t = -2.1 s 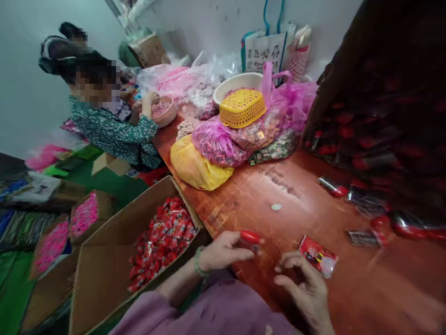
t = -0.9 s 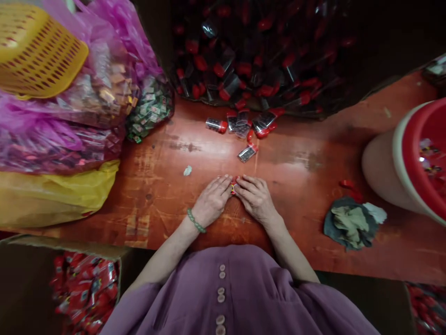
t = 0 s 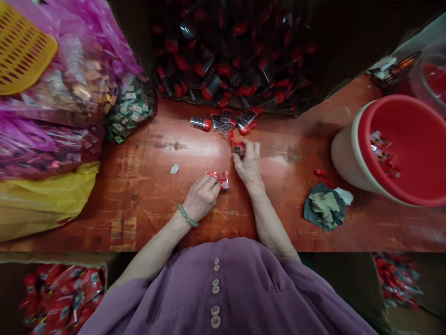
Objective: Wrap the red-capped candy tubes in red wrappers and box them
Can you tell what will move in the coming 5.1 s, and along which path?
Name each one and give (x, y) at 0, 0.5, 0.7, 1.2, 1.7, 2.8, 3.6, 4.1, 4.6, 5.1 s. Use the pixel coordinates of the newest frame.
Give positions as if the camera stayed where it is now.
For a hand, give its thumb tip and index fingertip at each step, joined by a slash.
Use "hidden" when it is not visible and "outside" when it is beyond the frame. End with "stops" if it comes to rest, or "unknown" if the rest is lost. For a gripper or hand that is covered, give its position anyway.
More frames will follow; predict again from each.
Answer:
red-capped candy tube: (238, 149) (245, 158) (248, 160) (247, 173) (242, 185) (228, 182) (231, 191) (242, 177) (245, 177) (246, 181)
red printed wrapper: (218, 181) (221, 181) (221, 179) (228, 176) (235, 209) (228, 204) (229, 216) (231, 196) (222, 197) (222, 193)
left hand: (219, 185)/(218, 190) (222, 185)/(221, 188) (220, 181)/(221, 184) (235, 186)/(237, 187) (241, 204)/(237, 212) (230, 198)/(231, 201) (233, 204)/(230, 213) (230, 187)/(229, 193) (221, 191)/(220, 194) (220, 190)/(219, 189)
right hand: (236, 155)/(239, 141) (242, 161)/(243, 150) (244, 164)/(248, 158) (240, 177)/(249, 167) (240, 196)/(241, 162) (237, 199)/(226, 169) (229, 206)/(223, 181) (237, 195)/(238, 158) (242, 183)/(243, 169) (245, 177)/(246, 171)

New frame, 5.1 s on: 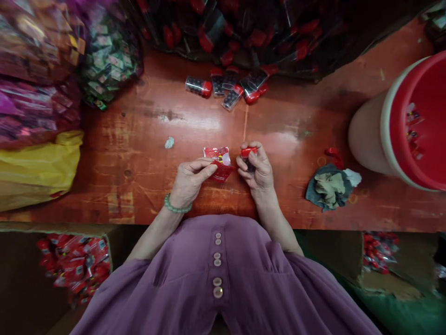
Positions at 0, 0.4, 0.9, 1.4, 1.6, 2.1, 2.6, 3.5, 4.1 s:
red-capped candy tube: (249, 157) (251, 157) (248, 165) (242, 174) (244, 174) (246, 172) (249, 161) (226, 178) (225, 184)
red printed wrapper: (221, 170) (216, 158) (223, 176) hidden hidden hidden (213, 158) (212, 175) (209, 190)
left hand: (219, 166)/(218, 166) (213, 159)/(212, 157) (228, 180)/(232, 180) (239, 183)/(242, 179) (242, 183)/(245, 180) (243, 178)/(245, 178) (207, 161)/(205, 155) (214, 177)/(214, 177) (218, 185)/(217, 183)
right hand: (249, 153)/(249, 147) (256, 163)/(251, 139) (282, 155)/(243, 155) (263, 162)/(236, 162) (262, 159)/(239, 162) (253, 155)/(240, 159) (246, 159)/(249, 148) (224, 184)/(210, 177) (224, 191)/(210, 181)

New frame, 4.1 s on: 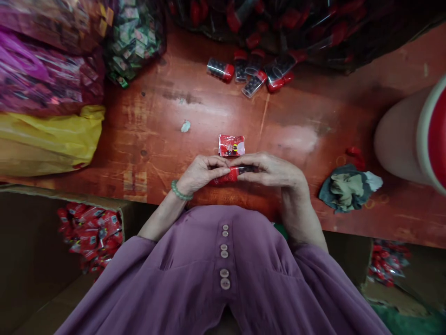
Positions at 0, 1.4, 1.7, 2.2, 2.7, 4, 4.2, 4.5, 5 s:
red-capped candy tube: (240, 172) (235, 171) (237, 160) (228, 156) (222, 154) hidden hidden hidden hidden
red printed wrapper: (223, 177) (218, 168) (216, 150) (204, 140) (205, 146) hidden hidden hidden hidden
left hand: (233, 172)/(232, 171) (231, 174)/(229, 174) (223, 157)/(216, 135) (222, 150)/(219, 152) (224, 158)/(227, 154) unknown
right hand: (238, 179)/(225, 168) (238, 177)/(231, 168) (240, 168)/(236, 155) (225, 164)/(226, 150) (220, 165)/(226, 158) (233, 160)/(230, 149) (237, 155)/(230, 152) (235, 153)/(228, 152) (253, 102)/(249, 98)

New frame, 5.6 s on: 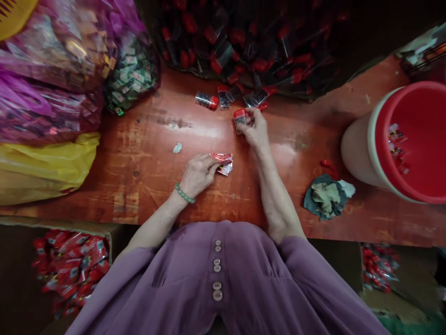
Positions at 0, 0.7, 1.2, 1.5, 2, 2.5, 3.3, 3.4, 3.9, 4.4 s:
red-capped candy tube: (242, 120) (253, 166) (236, 164) (245, 166) (241, 185) (242, 188) (232, 186) (232, 185) (233, 187) (207, 192)
red printed wrapper: (222, 161) (223, 162) (222, 165) (222, 169) (220, 177) (220, 178) (215, 184) (216, 184) (210, 184) (178, 196)
left hand: (218, 163)/(221, 165) (218, 166)/(219, 168) (215, 167)/(214, 167) (212, 171)/(215, 170) (211, 179)/(220, 175) (211, 180)/(217, 181) (218, 189)/(223, 181) (220, 189)/(224, 183) (216, 201)/(201, 165) (196, 191)/(199, 186)
right hand: (234, 119)/(240, 110) (257, 165)/(251, 156) (234, 166)/(229, 159) (244, 167)/(240, 157) (242, 182)/(234, 174) (243, 185)/(234, 177) (231, 183)/(224, 180) (229, 184)/(222, 180) (227, 187)/(223, 176) (210, 199)/(207, 186)

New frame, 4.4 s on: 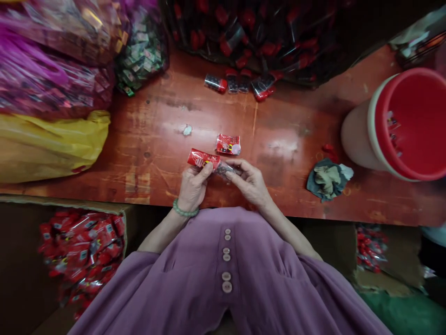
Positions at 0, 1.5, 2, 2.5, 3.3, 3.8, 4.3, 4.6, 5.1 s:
red printed wrapper: (204, 160) (213, 166) hidden hidden hidden hidden hidden hidden hidden
red-capped candy tube: (216, 84) (216, 84) (216, 84) (216, 84) (215, 82) (229, 92) (272, 138) (261, 153) (253, 159)
red printed wrapper: (228, 144) (228, 144) (228, 144) (228, 144) (228, 147) (229, 145) (237, 146) (234, 150) (229, 160)
left hand: (214, 163)/(215, 161) (221, 168)/(221, 170) unknown
right hand: (225, 173)/(222, 162) (218, 181)/(223, 169) (236, 166)/(237, 156) (235, 154)/(230, 153) (218, 94)/(212, 88) (231, 102)/(222, 95) (273, 141)/(276, 133) (262, 155)/(262, 149) (255, 164)/(250, 155)

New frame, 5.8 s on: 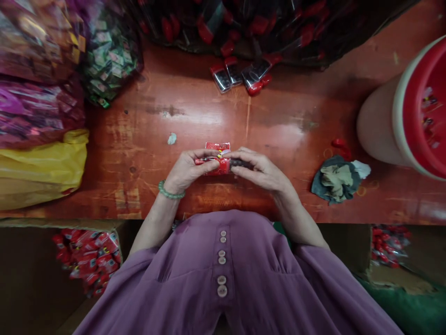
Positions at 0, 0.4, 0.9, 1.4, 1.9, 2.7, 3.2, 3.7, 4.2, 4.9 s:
red-capped candy tube: (233, 165) (227, 160) (225, 164) (219, 177) (216, 182) (195, 172) (127, 232) hidden hidden hidden
red printed wrapper: (212, 164) (205, 156) (203, 160) (197, 169) (198, 168) (198, 166) (132, 223) hidden hidden hidden
left hand: (221, 164)/(221, 156) (218, 161)/(218, 161) (219, 163)/(218, 166) (214, 165)/(213, 171) (206, 170)/(214, 169) (205, 168)/(214, 163) (147, 220)/(151, 211) (101, 236)/(92, 231) (218, 162)/(229, 151) (224, 160)/(224, 165)
right hand: (231, 169)/(219, 160) (224, 165)/(217, 152) (221, 168)/(218, 155) (223, 176)/(220, 163) (221, 179)/(221, 168) (213, 175)/(221, 167) (202, 193)/(207, 187) (223, 163)/(219, 158) (226, 161)/(223, 162) (235, 86)/(244, 75)

